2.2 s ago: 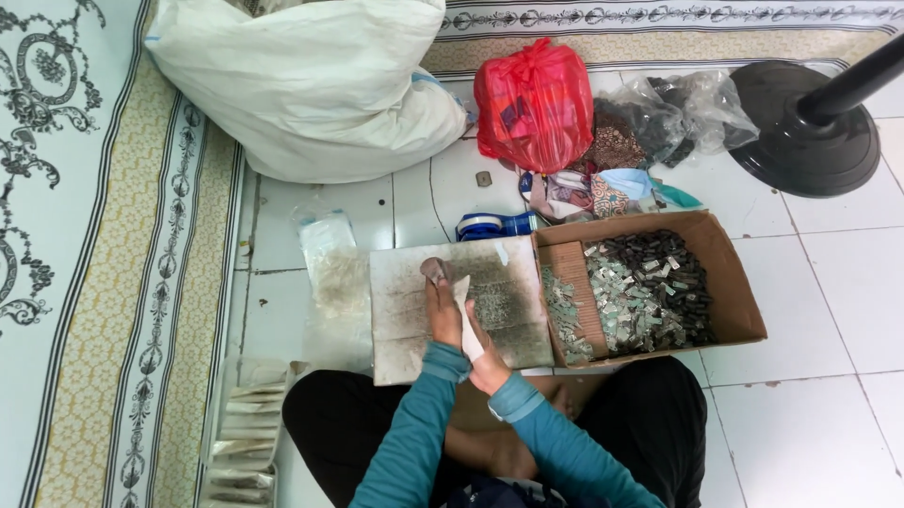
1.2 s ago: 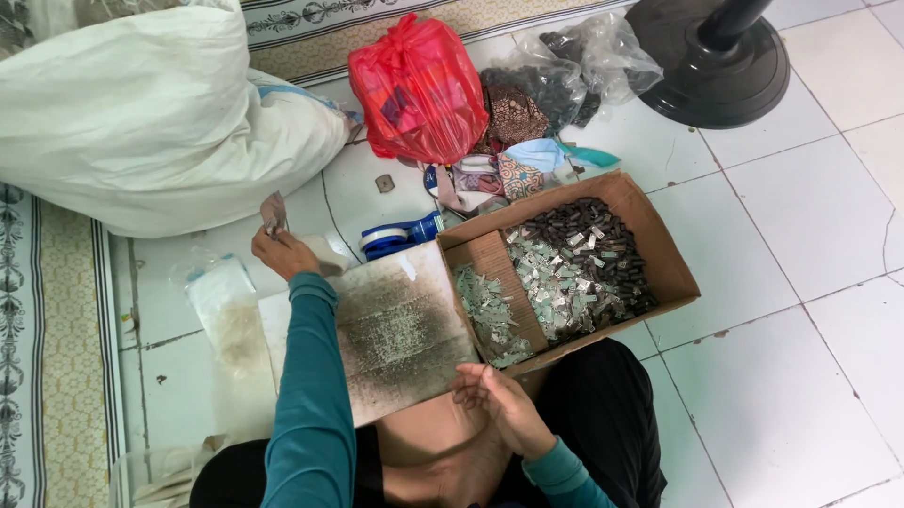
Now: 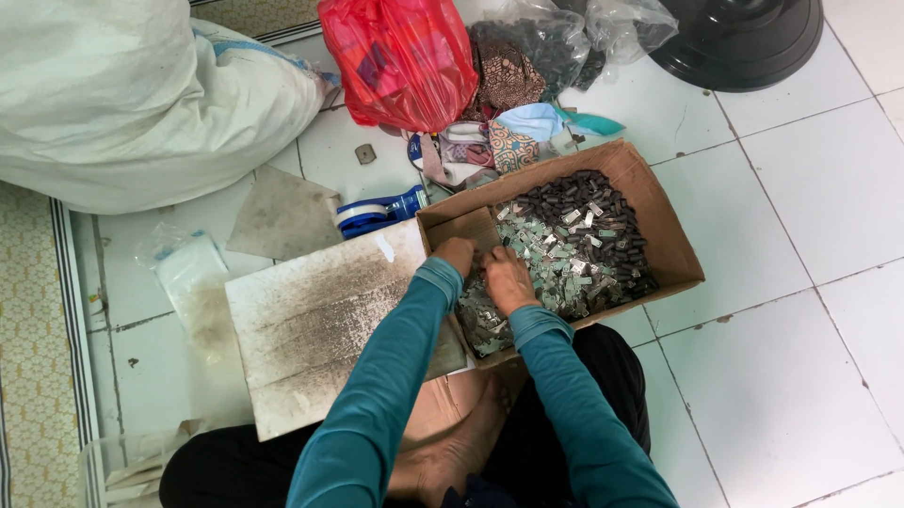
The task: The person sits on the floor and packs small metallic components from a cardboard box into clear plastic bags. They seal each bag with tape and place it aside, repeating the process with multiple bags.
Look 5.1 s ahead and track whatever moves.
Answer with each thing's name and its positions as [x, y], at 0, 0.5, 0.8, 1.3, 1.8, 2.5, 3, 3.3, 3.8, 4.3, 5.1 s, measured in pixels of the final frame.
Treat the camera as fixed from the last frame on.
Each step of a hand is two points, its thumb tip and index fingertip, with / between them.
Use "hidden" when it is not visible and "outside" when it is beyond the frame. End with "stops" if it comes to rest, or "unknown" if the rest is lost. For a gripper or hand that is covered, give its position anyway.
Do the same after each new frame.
small metal plate: hidden hidden hidden hidden hidden [500, 306] [498, 299] [496, 301] [402, 309] [361, 320] [361, 320]
left hand: [465, 256]/[473, 253] [456, 243]/[472, 227] [455, 242]/[471, 227] [460, 242]/[463, 247] [471, 265]/[472, 265] [484, 309]/[494, 296] [499, 292]/[501, 287] [493, 296]/[496, 287] [394, 293]/[397, 289] [445, 294]/[445, 276] [472, 298]/[477, 291]
right hand: [491, 280]/[485, 265] [469, 296]/[467, 291] [466, 295]/[464, 291] [562, 259]/[565, 245] [503, 305]/[502, 285] [505, 314]/[504, 305] [500, 309]/[497, 300] [497, 310]/[495, 301] [400, 316]/[396, 297] [485, 284]/[482, 277] [480, 293]/[483, 286]

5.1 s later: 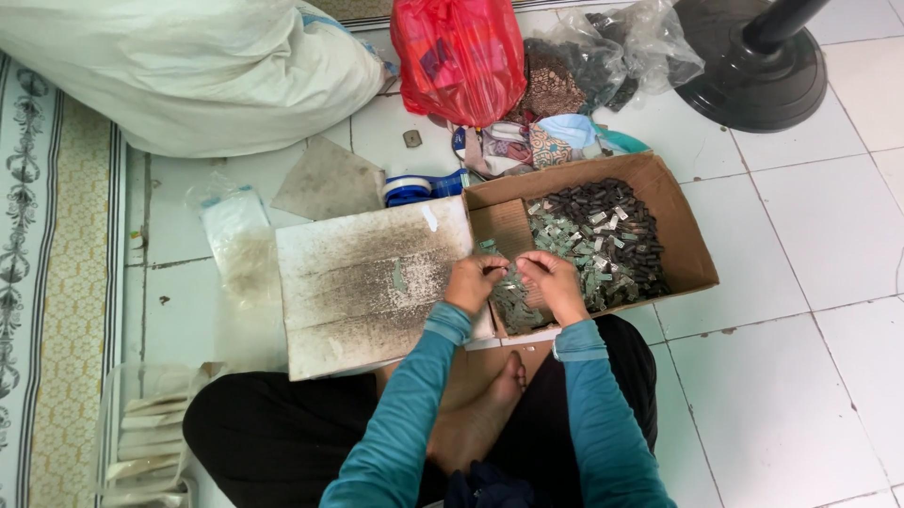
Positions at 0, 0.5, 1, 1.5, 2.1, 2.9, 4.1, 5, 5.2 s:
small metal plate: hidden hidden hidden [522, 280] [417, 270] hidden hidden hidden hidden
left hand: [505, 271]/[509, 265] [401, 288]/[396, 271] [518, 282]/[522, 268] [500, 255]/[507, 245] [410, 275]/[407, 262] [506, 278]/[512, 278] [445, 277]/[450, 260] [507, 267]/[519, 261] [512, 275]/[520, 266]
right hand: [516, 263]/[517, 259] [417, 257]/[416, 245] [524, 263]/[522, 256] [525, 267]/[525, 262] [421, 267]/[422, 253] [526, 283]/[519, 264] [494, 242]/[492, 230] [539, 280]/[535, 275] [542, 281]/[534, 274]

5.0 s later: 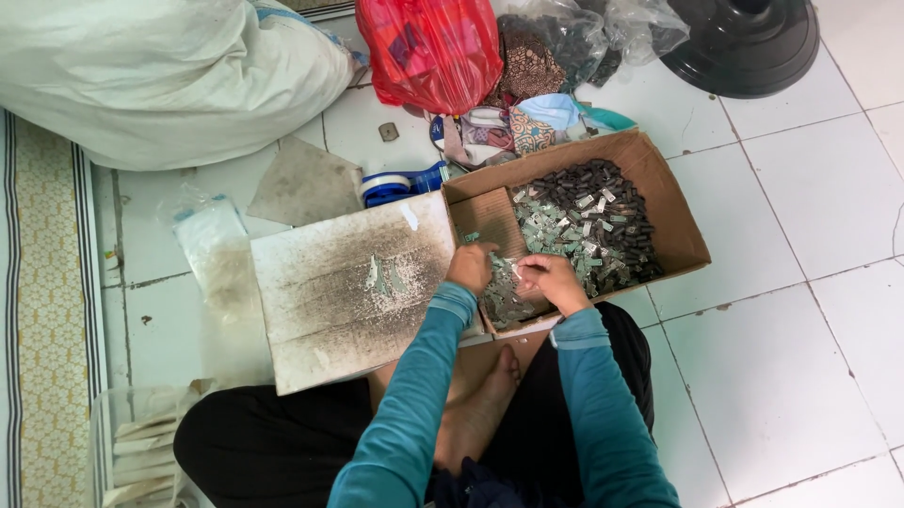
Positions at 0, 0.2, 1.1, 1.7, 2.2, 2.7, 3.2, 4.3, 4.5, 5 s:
left hand: [488, 260]/[501, 252] [491, 270]/[500, 260] [486, 258]/[495, 250] [485, 257]/[494, 249] [488, 259]/[495, 250] [499, 267]/[495, 270] [500, 261]/[494, 255] [401, 276]/[398, 261] [368, 282]/[362, 262] [501, 271]/[507, 263]
right hand: [521, 273]/[516, 267] [523, 273]/[515, 267] [508, 293]/[505, 286] [513, 296]/[503, 287] [513, 272]/[507, 255] [511, 268]/[509, 250] [576, 238]/[585, 229] [415, 283]/[414, 271] [412, 277]/[406, 266] [508, 268]/[508, 256]

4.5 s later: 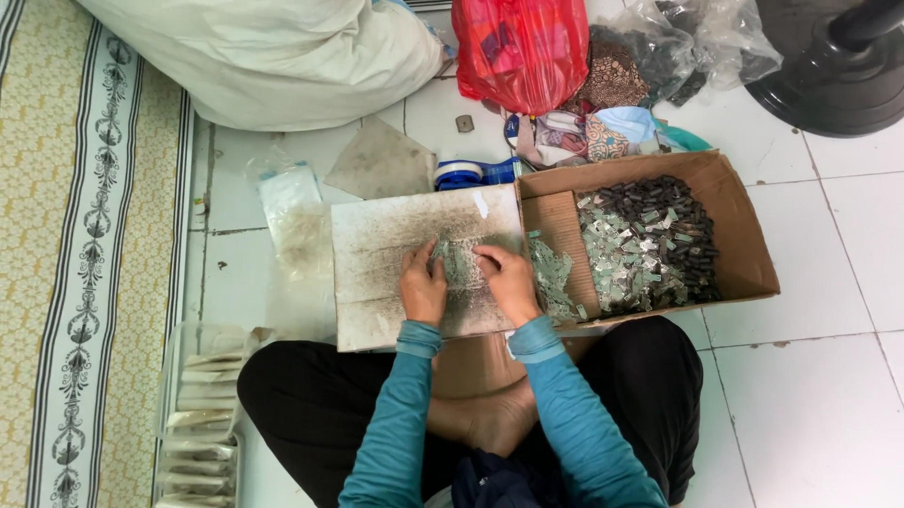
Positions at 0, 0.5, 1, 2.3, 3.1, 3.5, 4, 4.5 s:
left hand: [435, 258]/[432, 238] [555, 271]/[562, 264] [550, 251]/[556, 243] [541, 282]/[543, 277] [480, 259]/[481, 245] [465, 252]/[465, 234] [541, 284]/[540, 276] [507, 254]/[510, 234]
right hand: [477, 260]/[473, 248] [566, 267]/[567, 256] [576, 255]/[574, 249] [566, 294]/[561, 290] [492, 265]/[491, 257] [518, 246]/[517, 237] [554, 280]/[551, 275] [527, 259]/[526, 257]

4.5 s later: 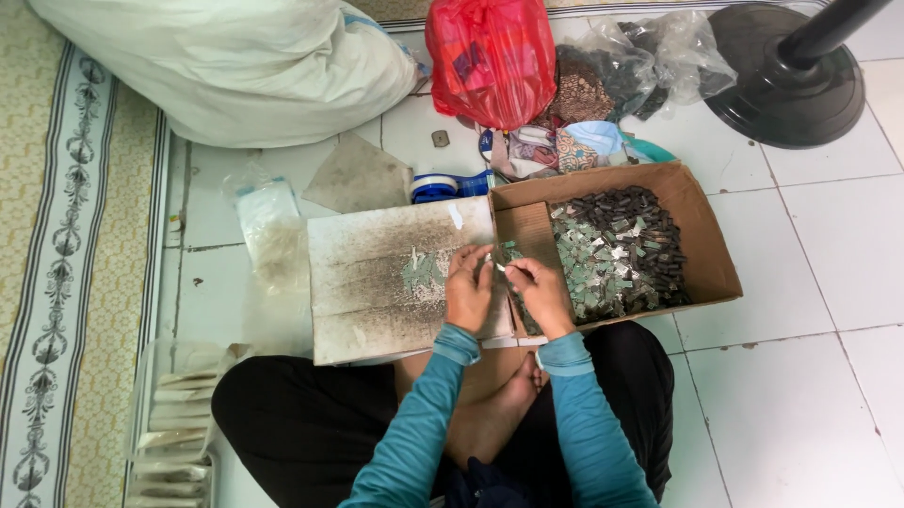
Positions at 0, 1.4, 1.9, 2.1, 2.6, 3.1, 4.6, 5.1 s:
small clear plastic bag: [275, 322] [275, 322] [275, 322] [275, 322] [275, 322] [292, 311] [313, 242] [387, 284]
small metal plate: hidden hidden [513, 284] [456, 278] [436, 281] hidden hidden hidden
left hand: [488, 265]/[490, 246] [521, 269]/[531, 260] [507, 287]/[514, 272] [430, 279]/[437, 261] [403, 284]/[406, 266] [274, 311]/[274, 295] [245, 275]/[265, 261] [365, 300]/[361, 301]
right hand: [508, 270]/[507, 268] [541, 302]/[536, 303] [513, 279]/[510, 278] [457, 273]/[456, 272] [440, 271]/[438, 268] [303, 284]/[299, 284] [330, 238]/[331, 234] [402, 291]/[407, 279]

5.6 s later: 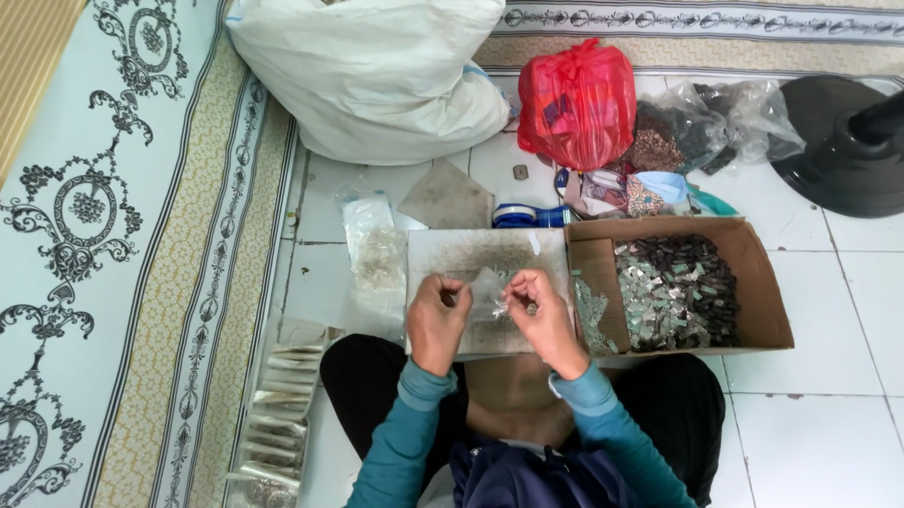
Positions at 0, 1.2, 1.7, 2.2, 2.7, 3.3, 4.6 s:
left hand: [466, 288]/[457, 290] [476, 301]/[497, 302] [470, 298]/[484, 274] [475, 309]/[483, 289] [473, 302]/[479, 277] [463, 294]/[469, 269] [470, 298]/[474, 274]
right hand: [505, 299]/[512, 287] [549, 279]/[550, 264] [521, 279]/[522, 268] [511, 294]/[516, 284] [532, 270]/[537, 263] [505, 288]/[487, 286] [500, 278]/[503, 271]

